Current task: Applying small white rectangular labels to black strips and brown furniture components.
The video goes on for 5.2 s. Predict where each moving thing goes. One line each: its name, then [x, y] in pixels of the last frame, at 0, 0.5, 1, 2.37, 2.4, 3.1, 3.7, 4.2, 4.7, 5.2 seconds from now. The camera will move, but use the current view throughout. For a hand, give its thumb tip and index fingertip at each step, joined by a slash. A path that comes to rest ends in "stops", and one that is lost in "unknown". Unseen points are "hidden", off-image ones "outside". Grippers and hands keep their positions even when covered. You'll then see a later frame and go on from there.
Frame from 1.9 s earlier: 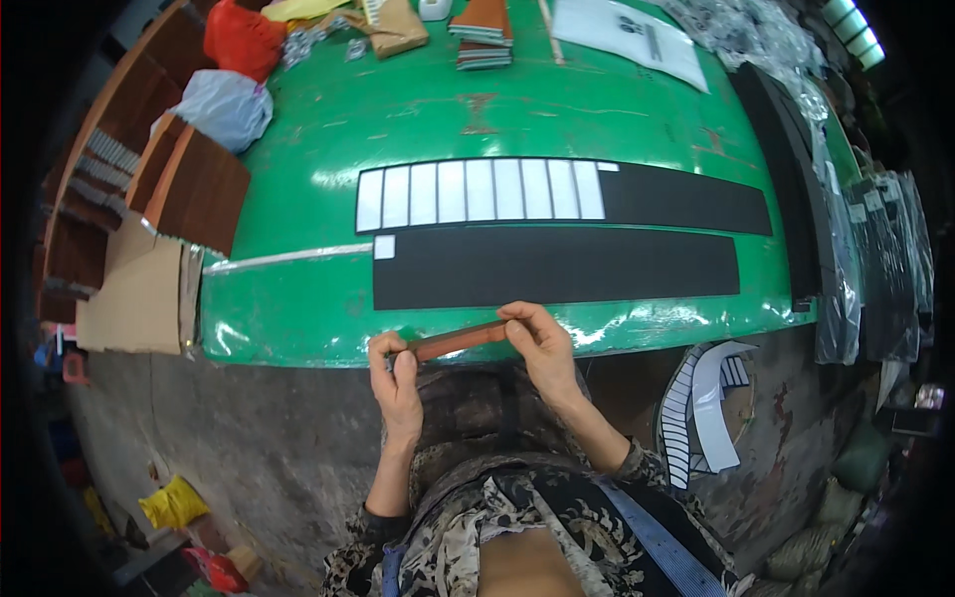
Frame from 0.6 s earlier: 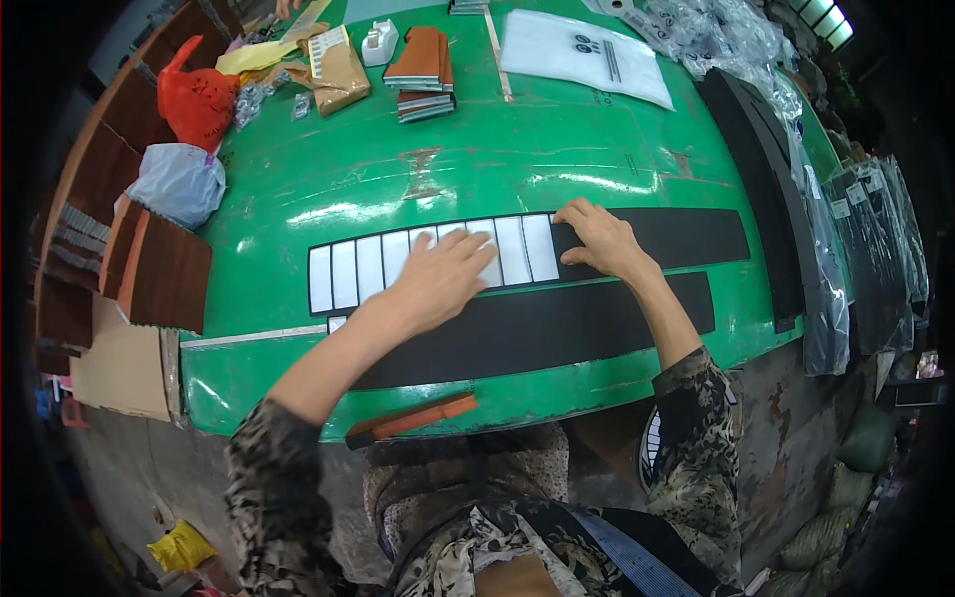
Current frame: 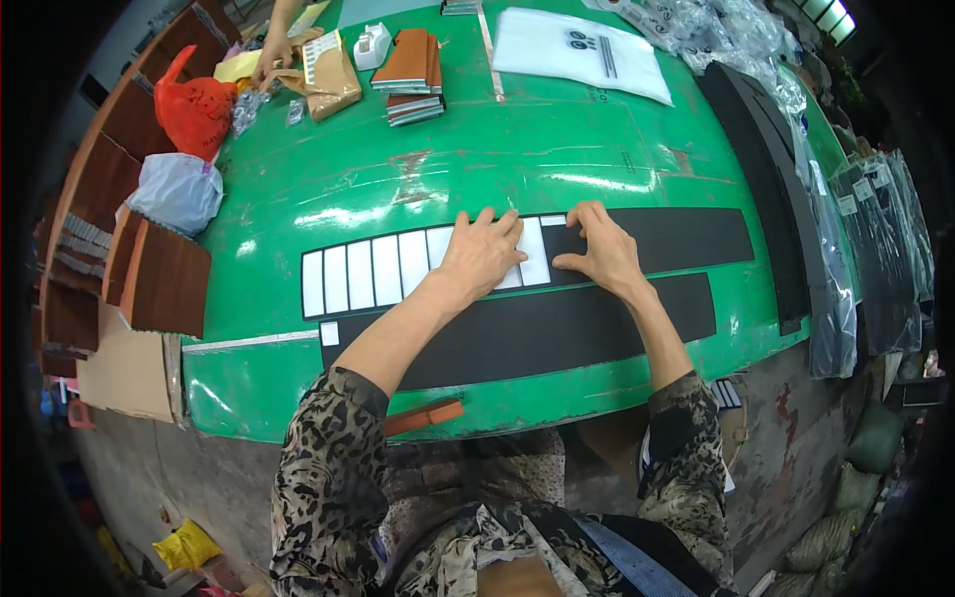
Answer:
small black adhesive pad: [564, 239] [563, 234] [584, 222] [469, 407] stops
left hand: [519, 257]/[515, 225] [520, 259]/[514, 226] [517, 259]/[517, 222] [445, 440]/[439, 414] stops
right hand: [560, 262]/[572, 225] [556, 249]/[563, 225] [573, 233]/[593, 223] [473, 418]/[467, 395] stops

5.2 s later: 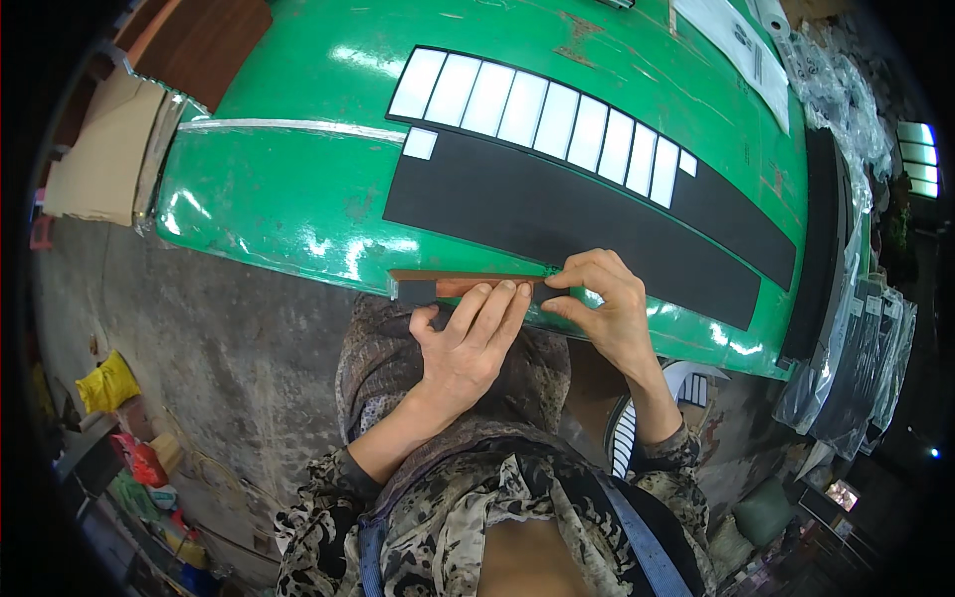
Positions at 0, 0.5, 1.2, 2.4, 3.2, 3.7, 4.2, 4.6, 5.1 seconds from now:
brown wooden furniture component: [470, 285] [481, 283] [475, 283] [472, 282] [475, 278] [480, 277] [645, 46] outside outside
small black adhesive pad: [549, 293] [546, 284] [540, 284] hidden [548, 277] [540, 275] outside outside hidden
left hand: [495, 326]/[518, 292] [493, 317]/[517, 281] [490, 311]/[517, 282] [496, 316]/[529, 287] [406, 289]/[399, 246] [407, 291]/[403, 260] [569, 153]/[562, 124] [399, 177]/[407, 156] [155, 38]/[147, 24]
right hand: [546, 307]/[554, 279] [550, 300]/[558, 266] [540, 301]/[554, 263] [545, 272]/[546, 255] [531, 269]/[543, 247] [543, 281]/[550, 254] [622, 123]/[620, 101] outside [680, 12]/[674, 8]

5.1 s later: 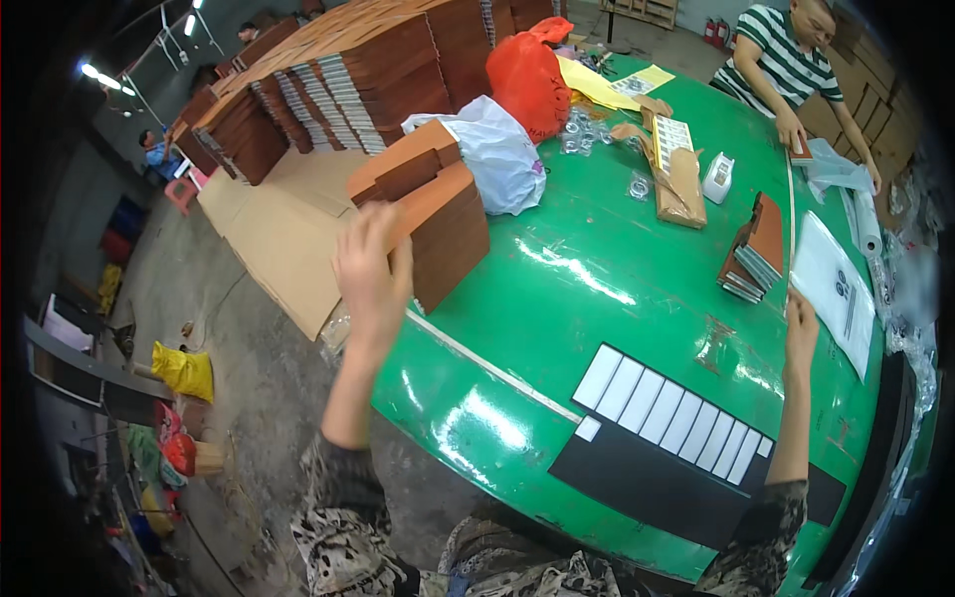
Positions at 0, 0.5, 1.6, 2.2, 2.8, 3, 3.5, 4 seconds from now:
brown wooden furniture component: [425, 201] [418, 197] [619, 532] [578, 507] stops
long, nearly full strip of black pads: [679, 497] [679, 497] [679, 497] [699, 499] stops
left hand: [405, 236]/[398, 215] [419, 232]/[394, 187] [577, 522]/[585, 508] [553, 504]/[560, 481] stops
right hand: [794, 301]/[791, 292] [758, 440]/[754, 427] [692, 533]/[697, 514] [562, 440]/[578, 419] [557, 444]/[576, 420] stops

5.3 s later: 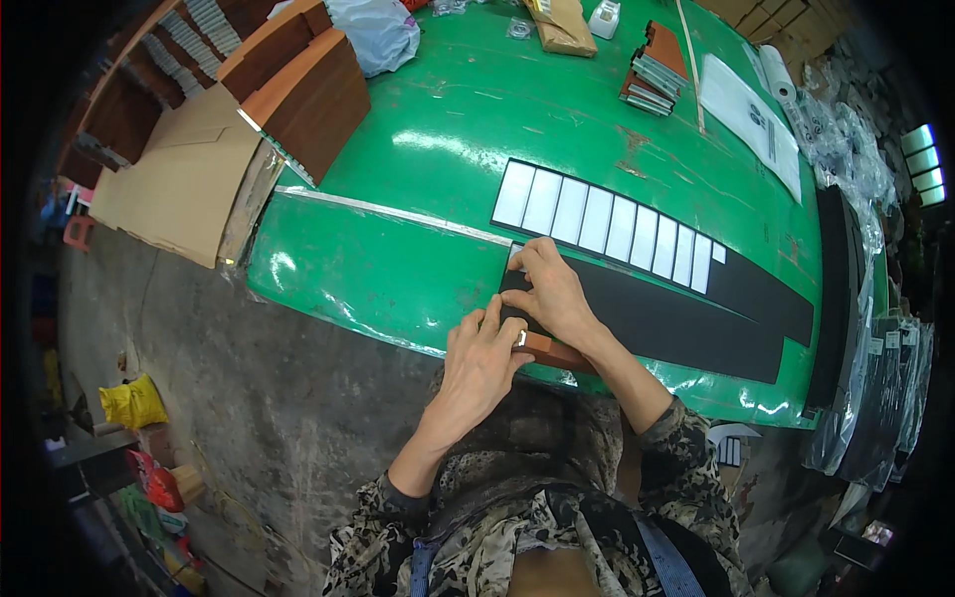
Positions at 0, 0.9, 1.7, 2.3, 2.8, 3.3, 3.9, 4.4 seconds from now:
brown wooden furniture component: [555, 352] [564, 356] [566, 355] [567, 357] [569, 362] [563, 371] [554, 371] hidden
small black adhesive pad: hidden hidden hidden [534, 283] [523, 272] [565, 288] [555, 328] [524, 359]
left hand: [521, 357]/[516, 327] [522, 359]/[516, 329] [522, 359]/[517, 331] [524, 360]/[519, 330] [521, 364]/[519, 333] [502, 374]/[510, 345] [502, 354]/[498, 333] [520, 372]/[512, 346]
right hand: [507, 299]/[515, 266] [516, 296]/[515, 256] [522, 302]/[526, 273] [527, 303]/[534, 286] [532, 274]/[528, 265] [576, 293]/[570, 287] [566, 336]/[584, 334] [538, 383]/[554, 378]

